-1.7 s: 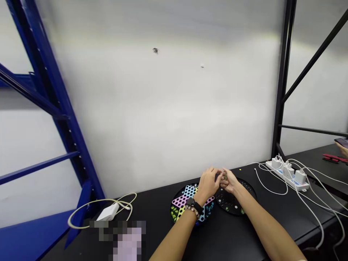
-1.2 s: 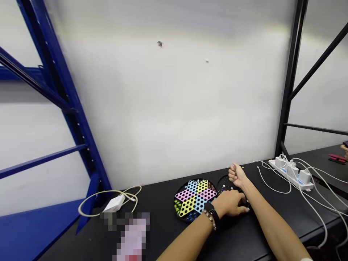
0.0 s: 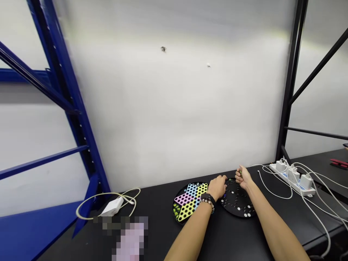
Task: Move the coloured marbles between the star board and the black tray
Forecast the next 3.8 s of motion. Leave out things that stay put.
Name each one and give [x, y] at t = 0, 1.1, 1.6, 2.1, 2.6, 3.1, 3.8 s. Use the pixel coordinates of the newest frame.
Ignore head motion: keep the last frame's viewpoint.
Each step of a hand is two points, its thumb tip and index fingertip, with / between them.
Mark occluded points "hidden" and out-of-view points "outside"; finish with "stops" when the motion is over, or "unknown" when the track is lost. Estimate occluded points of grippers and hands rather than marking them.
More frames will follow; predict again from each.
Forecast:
left hand: [226, 185]/[227, 180] [211, 174]/[214, 172] [168, 173]/[170, 173] [164, 175]/[170, 176] [165, 177]/[171, 178] [175, 179]/[178, 183] [184, 185]/[184, 188]
right hand: [238, 166]/[238, 171] [214, 172]/[215, 177] [175, 190]/[180, 188] [175, 192]/[177, 189] [171, 194]/[175, 191] [197, 173]/[194, 179] [206, 171]/[206, 180]

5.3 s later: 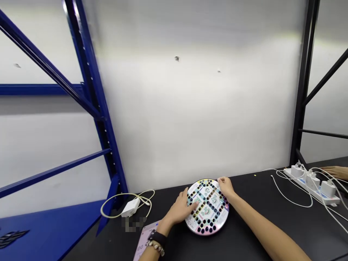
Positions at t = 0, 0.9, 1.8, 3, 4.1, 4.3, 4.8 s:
round black tray with printed back: [207, 207] [217, 203] [218, 205] [218, 202] [259, 194] stops
left hand: [196, 199]/[190, 187] [208, 205]/[200, 195] [219, 218]/[204, 196] [208, 202]/[202, 187] [208, 208]/[208, 198] [208, 208]/[207, 198] [209, 208]/[209, 201]
right hand: [217, 179]/[218, 183] [217, 194]/[220, 184] [214, 206]/[221, 185] [226, 186]/[227, 183] [237, 190]/[239, 189] [230, 192]/[231, 191] [229, 191]/[231, 194]

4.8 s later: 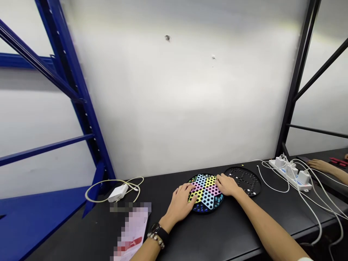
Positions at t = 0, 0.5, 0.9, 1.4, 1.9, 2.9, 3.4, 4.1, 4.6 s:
round star checkers board: [204, 192] [204, 192] [204, 192] [204, 192] [204, 192] [204, 192] [204, 192] [198, 193] [198, 197]
right hand: [216, 180]/[217, 183] [217, 179]/[221, 189] [227, 168]/[229, 178] [216, 180]/[219, 183] [215, 181]/[222, 188] [215, 180]/[212, 180] [215, 183]/[212, 180] [214, 181]/[214, 184] [209, 186]/[209, 181]

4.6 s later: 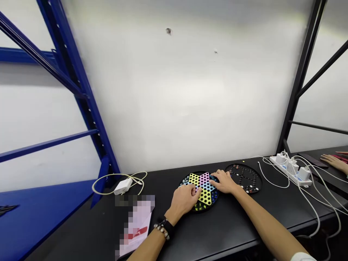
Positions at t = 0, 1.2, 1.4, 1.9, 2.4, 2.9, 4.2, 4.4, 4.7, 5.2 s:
left hand: [199, 188]/[193, 197] [199, 187]/[193, 197] [199, 187]/[194, 197] [198, 188]/[193, 197] [198, 187]/[193, 197] [198, 196]/[197, 184] [199, 190]/[193, 188] stops
right hand: [210, 181]/[210, 176] [212, 178]/[212, 182] [212, 178]/[214, 184] [212, 173]/[214, 181] [215, 167]/[216, 177] [226, 166]/[229, 171] [208, 178]/[211, 178] [209, 177]/[210, 179] [211, 177]/[214, 184] [223, 165]/[224, 174]

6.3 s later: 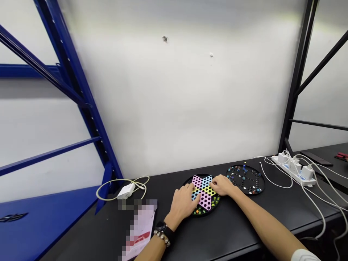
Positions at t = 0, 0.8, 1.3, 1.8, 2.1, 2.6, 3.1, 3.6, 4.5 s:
handful of orange-green marbles: [199, 212] [199, 212] [199, 212] [199, 212] [199, 212] [183, 186] [194, 188] [205, 191] [234, 175]
left hand: [199, 193]/[195, 191] [180, 186]/[181, 190] [189, 190]/[186, 190] [190, 193]/[188, 195] [189, 193]/[187, 196] [186, 180]/[184, 192] [207, 183]/[207, 187] [208, 190]/[205, 188] [206, 217]/[205, 188]
right hand: [211, 183]/[216, 190] [215, 176]/[217, 177] [207, 188]/[213, 189] [208, 188]/[213, 188] [208, 188]/[214, 189] [209, 184]/[215, 187] unknown

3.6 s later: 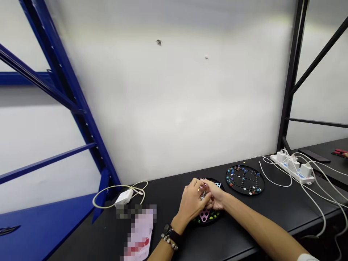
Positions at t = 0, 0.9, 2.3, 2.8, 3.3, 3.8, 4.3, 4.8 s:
round star checkers board: [206, 201] [207, 198] [203, 191] stops
handful of orange-green marbles: [204, 194] [233, 176] hidden hidden hidden hidden hidden hidden
left hand: [208, 192]/[205, 190] [206, 220]/[205, 191] [191, 196]/[188, 195] [191, 194]/[189, 199] [188, 186]/[187, 196] [206, 184]/[206, 188] [204, 185]/[205, 175] [188, 201]/[191, 201]
right hand: [200, 180]/[201, 193] [234, 169]/[236, 173] [211, 189]/[210, 185] [211, 189]/[211, 185] [212, 188]/[211, 184] [203, 177]/[201, 194] [208, 172]/[207, 183] [208, 172]/[210, 183]

